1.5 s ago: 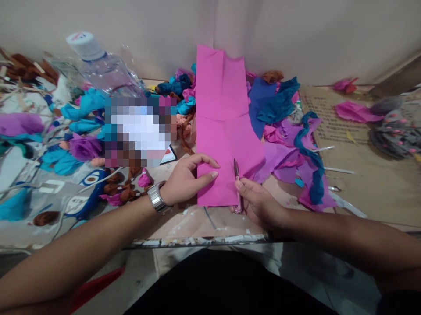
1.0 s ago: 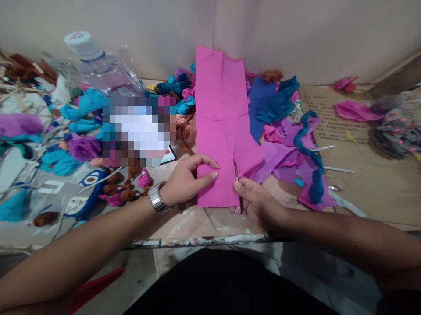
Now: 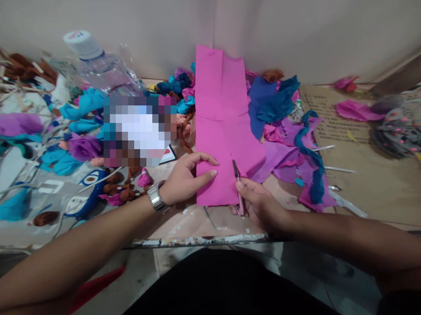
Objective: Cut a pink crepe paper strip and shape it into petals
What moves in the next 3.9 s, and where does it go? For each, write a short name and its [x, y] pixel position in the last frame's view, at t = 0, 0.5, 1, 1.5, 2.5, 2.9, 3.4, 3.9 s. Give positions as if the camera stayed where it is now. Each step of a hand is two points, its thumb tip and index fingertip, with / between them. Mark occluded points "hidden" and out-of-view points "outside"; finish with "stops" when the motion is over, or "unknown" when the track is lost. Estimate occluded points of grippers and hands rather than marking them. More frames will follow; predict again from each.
pink crepe paper strip: [223, 129] [223, 130] [223, 132] [224, 135] [224, 138] stops
left hand: [216, 172]/[216, 165] [214, 169]/[215, 155] [215, 170]/[216, 157] [217, 173]/[217, 161] [217, 176]/[219, 165] [217, 176]/[219, 165] [219, 177]/[221, 166] [215, 170]/[217, 156]
right hand: [233, 182]/[233, 192] [233, 181]/[233, 192] [234, 179]/[235, 192] [234, 178]/[231, 187] [236, 176]/[229, 186] [235, 177]/[230, 186] [235, 177]/[228, 179] [233, 178]/[233, 187]

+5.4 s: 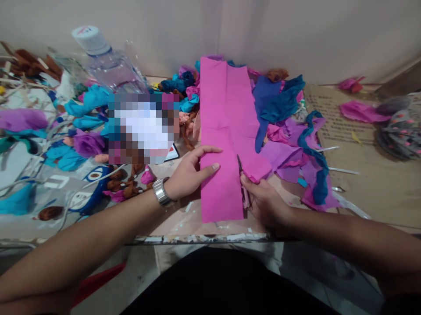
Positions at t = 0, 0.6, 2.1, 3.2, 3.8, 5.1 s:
pink crepe paper strip: [226, 142] [226, 145] [224, 151] [225, 153] [225, 153] [223, 159]
left hand: [220, 167]/[220, 152] [222, 172]/[224, 159] [222, 171]/[224, 160] [223, 172]/[223, 161] [221, 169]/[221, 159] [223, 177]/[227, 165]
right hand: [238, 174]/[234, 177] [240, 174]/[237, 176] [241, 171]/[243, 184] stops

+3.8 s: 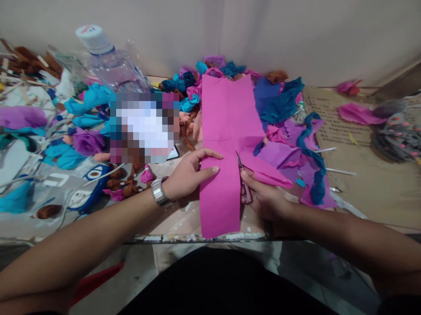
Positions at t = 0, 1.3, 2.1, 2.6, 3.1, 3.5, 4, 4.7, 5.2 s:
pink crepe paper strip: [225, 153] [223, 158] [222, 159] stops
left hand: [220, 169]/[221, 159] [222, 177]/[227, 164] [223, 176]/[225, 152] [221, 169]/[218, 144] [222, 177]/[220, 142] [222, 178]/[218, 139] [223, 180]/[221, 142] stops
right hand: [240, 171]/[240, 183] [240, 172]/[242, 184] [241, 170]/[232, 173] [239, 172]/[234, 181] unknown

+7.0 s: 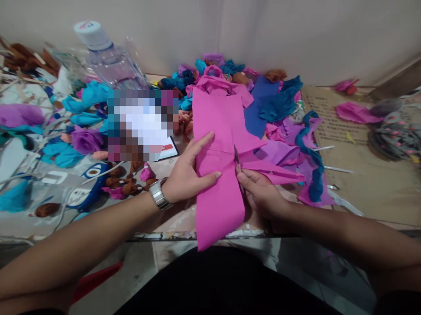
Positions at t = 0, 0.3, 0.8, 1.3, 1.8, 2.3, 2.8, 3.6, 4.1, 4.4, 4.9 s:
pink crepe paper strip: [218, 164] [218, 164] [219, 166] [217, 166] [213, 171] [211, 174] stops
small pink-handled scissors: [237, 167] [238, 167] [240, 166] [239, 167] [237, 173] [238, 176] [237, 178] [237, 175] stops
left hand: [221, 175]/[215, 134] [222, 176]/[215, 134] [223, 182]/[224, 142] [223, 175]/[221, 141] [219, 167]/[217, 143] [218, 173]/[215, 134] [219, 173]/[213, 133] stops
right hand: [236, 173]/[230, 180] [237, 172]/[233, 182] [239, 170]/[232, 179] [237, 172]/[233, 185] [236, 179]/[233, 191] [237, 180]/[230, 194] [236, 183]/[234, 197] [237, 182]/[230, 187] [235, 183]/[232, 191] stops

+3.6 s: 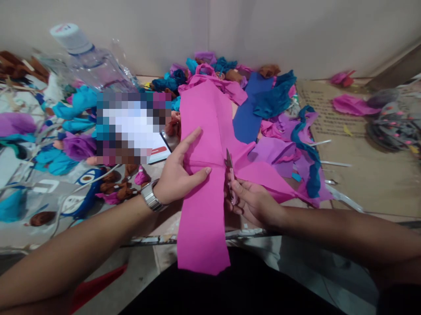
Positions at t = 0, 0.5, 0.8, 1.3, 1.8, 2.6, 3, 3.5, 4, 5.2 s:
left hand: [213, 171]/[203, 130] [213, 172]/[204, 131] [214, 174]/[205, 131] [214, 173]/[205, 131] [215, 172]/[204, 131] [216, 174]/[205, 132] [214, 173]/[203, 131] [215, 174]/[210, 137] [211, 161]/[206, 146] [209, 159]/[200, 135]
right hand: [230, 182]/[225, 187] [229, 182]/[228, 191] [229, 183]/[227, 192] [229, 182]/[229, 192] [230, 183]/[230, 193] [232, 181]/[230, 188] [232, 179]/[233, 193] [234, 176]/[234, 192] [229, 182]/[220, 191] [226, 187]/[223, 194]

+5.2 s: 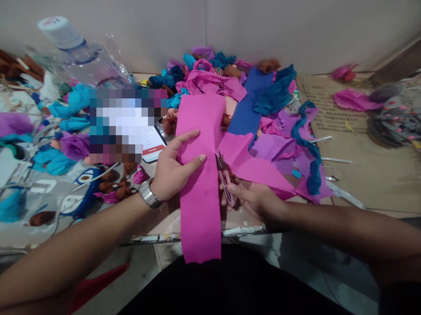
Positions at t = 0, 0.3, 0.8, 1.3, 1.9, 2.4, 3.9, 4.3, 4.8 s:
left hand: [208, 156]/[198, 132] [208, 157]/[198, 132] [211, 162]/[204, 136] [210, 169]/[204, 135] [207, 166]/[199, 131] [209, 170]/[200, 132] [210, 172]/[202, 134] [210, 171]/[201, 134] [201, 157]/[198, 136]
right hand: [225, 185]/[222, 192] [225, 184]/[222, 191] [227, 181]/[223, 195] [230, 181]/[223, 184] [231, 181]/[225, 182] [230, 182]/[226, 184] stops

